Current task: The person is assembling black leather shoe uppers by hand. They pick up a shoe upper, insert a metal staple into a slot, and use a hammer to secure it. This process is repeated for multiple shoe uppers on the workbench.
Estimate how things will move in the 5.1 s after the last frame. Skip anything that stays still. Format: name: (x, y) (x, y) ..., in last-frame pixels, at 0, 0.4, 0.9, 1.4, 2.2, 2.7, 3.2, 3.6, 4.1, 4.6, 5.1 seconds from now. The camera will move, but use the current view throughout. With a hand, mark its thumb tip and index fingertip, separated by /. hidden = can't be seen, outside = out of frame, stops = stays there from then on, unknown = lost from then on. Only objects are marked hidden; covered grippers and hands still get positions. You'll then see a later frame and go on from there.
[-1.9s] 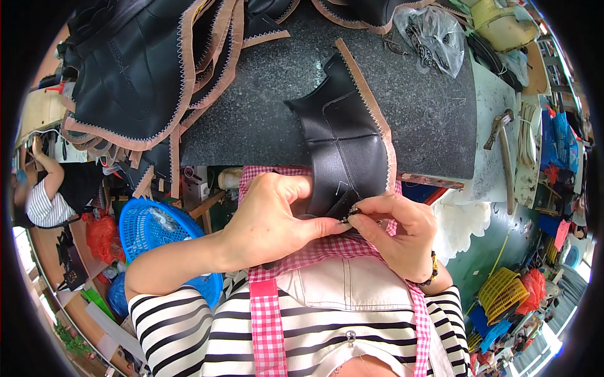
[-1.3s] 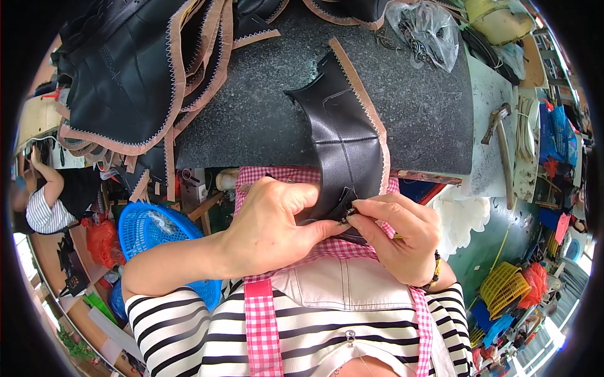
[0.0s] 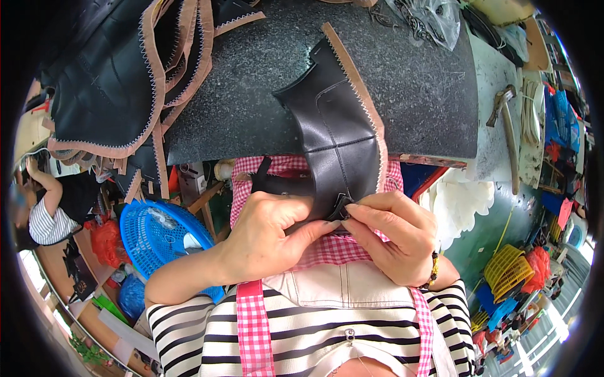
black leather shoe upper: (340, 151) (338, 165) (346, 170) (318, 176) (327, 185) (457, 140) (327, 83) (323, 81) (310, 86) (336, 88) (331, 86)
wooden-handled hammer: (509, 127) (509, 127) (509, 127) (509, 127) (509, 127) (509, 127) (509, 127) (509, 127) (509, 127) (507, 118) (411, 179)
small metal staple buckle: (343, 214) (341, 220) (338, 227) (340, 238) (345, 240) hidden hidden hidden hidden hidden hidden
left hand: (324, 230)/(324, 221) (332, 231)/(307, 239) (328, 226)/(309, 240) (325, 244)/(301, 250) (335, 263)/(308, 257) (350, 193)/(411, 137) (321, 146)/(343, 123) (312, 146)/(338, 121) (310, 150)/(329, 119) (309, 142)/(342, 115) (309, 143)/(339, 115)
right hand: (350, 225)/(356, 210) (348, 234)/(355, 221) (340, 240)/(349, 230) (341, 245)/(351, 226) (346, 248)/(357, 241) unknown

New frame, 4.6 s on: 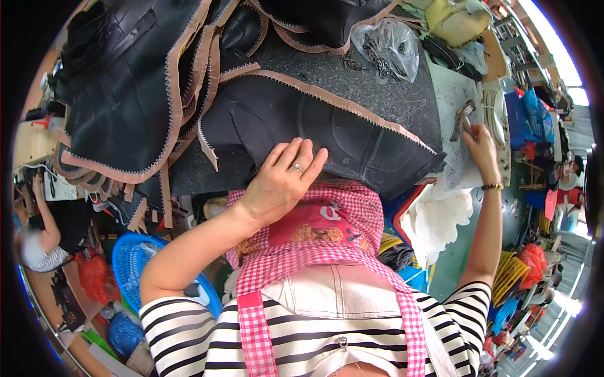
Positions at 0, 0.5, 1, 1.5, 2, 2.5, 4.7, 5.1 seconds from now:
black leather shoe upper: (316, 127) (311, 127) (312, 131) (310, 130) (314, 127) (310, 126) outside outside
wooden-handled hammer: (469, 130) (385, 196) (364, 190) (366, 182) (368, 173) (363, 176) (471, 135) (471, 135)
left hand: (296, 176)/(322, 150) (296, 176)/(320, 150) (306, 180)/(322, 152) (308, 179)/(319, 152) (305, 179)/(314, 156) (301, 185)/(311, 160) outside outside
right hand: (464, 129)/(472, 123) (380, 197)/(386, 186) (360, 205)/(371, 189) (364, 192)/(378, 179) (355, 184)/(365, 177) (364, 187)/(369, 171) (347, 87)/(342, 66) (368, 85)/(370, 76)

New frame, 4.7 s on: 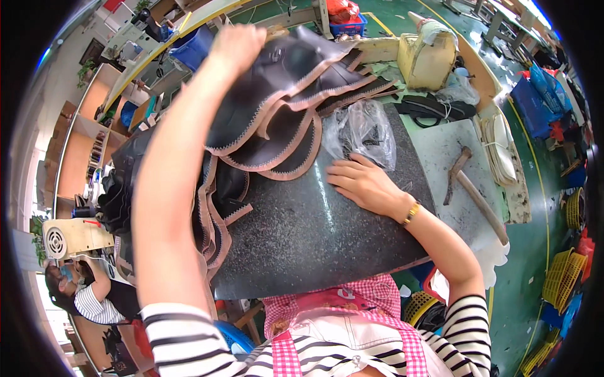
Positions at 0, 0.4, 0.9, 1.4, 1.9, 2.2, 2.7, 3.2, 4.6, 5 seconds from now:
black leather shoe upper: (269, 85) (298, 87) (267, 93) stops
small metal staple buckle: hidden (292, 71) (279, 74) stops
small metal staple buckle: hidden hidden (347, 166) (328, 169) (308, 172) (313, 218) (313, 244) (310, 254) (317, 250) (317, 273)
left hand: (264, 40)/(259, 39) (286, 62)/(282, 45) (350, 177)/(349, 167) (324, 156)/(326, 156) (305, 174)/(308, 173) (305, 222)/(305, 216) (306, 248)/(307, 244) (305, 256)/(307, 251) (311, 256)/(311, 250) (318, 275)/(322, 270)
right hand: (336, 195)/(325, 178) (353, 188)/(353, 178) (348, 164)/(345, 158) (345, 175)/(346, 144) (348, 182)/(337, 158) (328, 225)/(323, 216) (322, 256)/(321, 245) (328, 266)/(320, 254) (323, 255)/(328, 250) (318, 272)/(309, 262)

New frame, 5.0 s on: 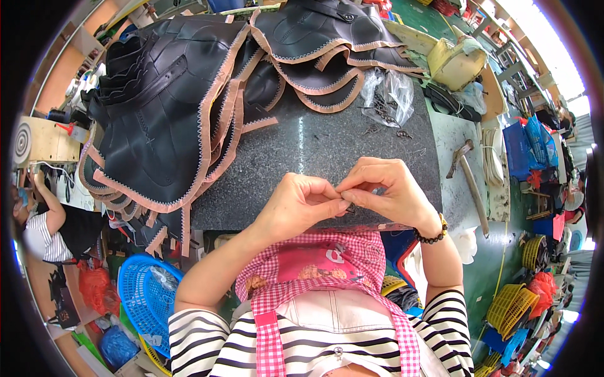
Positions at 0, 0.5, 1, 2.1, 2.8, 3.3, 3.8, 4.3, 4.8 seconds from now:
black leather shoe upper: (160, 113) (160, 113) (160, 113) (327, 183) (327, 188) (325, 201) (322, 204) (327, 217) (329, 224)
small metal staple buckle: (343, 200) (348, 214) (369, 170) (318, 216) (314, 229) (316, 237) (319, 245) (324, 257) (323, 267)
small clear plastic wrapper: hidden (350, 225) (370, 189) stops
left hand: (343, 204)/(344, 201) (344, 213)/(347, 213) (256, 118)/(240, 95) (293, 227)/(294, 200) (306, 244)/(300, 228) (309, 250)/(297, 242) (311, 255)/(306, 247) (316, 273)/(312, 264) (314, 279)/(313, 271)
right hand: (350, 197)/(343, 184) (355, 219)/(349, 201) (369, 161)/(370, 163) (326, 219)/(328, 212) (324, 234)/(325, 227) (329, 253)/(318, 239) (320, 251)/(330, 238) (326, 264)/(328, 258) (328, 271)/(329, 261)

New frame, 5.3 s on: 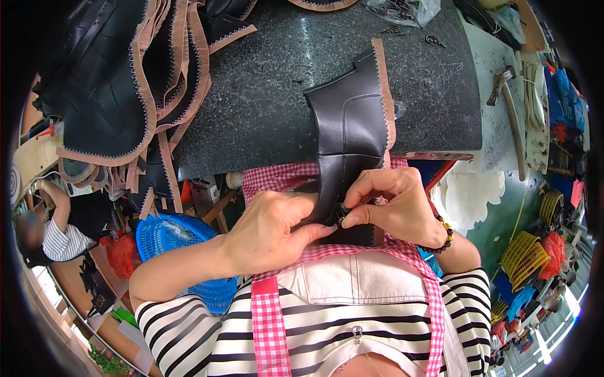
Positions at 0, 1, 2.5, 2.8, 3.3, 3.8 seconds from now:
black leather shoe upper: (349, 156) (357, 158) (310, 97) (308, 96) (332, 96) (322, 94)
wooden-handled hammer: (511, 108) (511, 108) (511, 108) (511, 108) (509, 90) (402, 150)
left hand: (329, 232)/(332, 218) (333, 241)/(323, 234) (309, 155)/(322, 126) (308, 154)/(325, 124) (306, 149)/(337, 117) (310, 148)/(335, 116)
right hand: (344, 221)/(346, 205) (351, 223)/(357, 218) (338, 115)/(363, 121) (336, 109)/(356, 117) (504, 91)/(508, 83) (380, 152)/(382, 143)

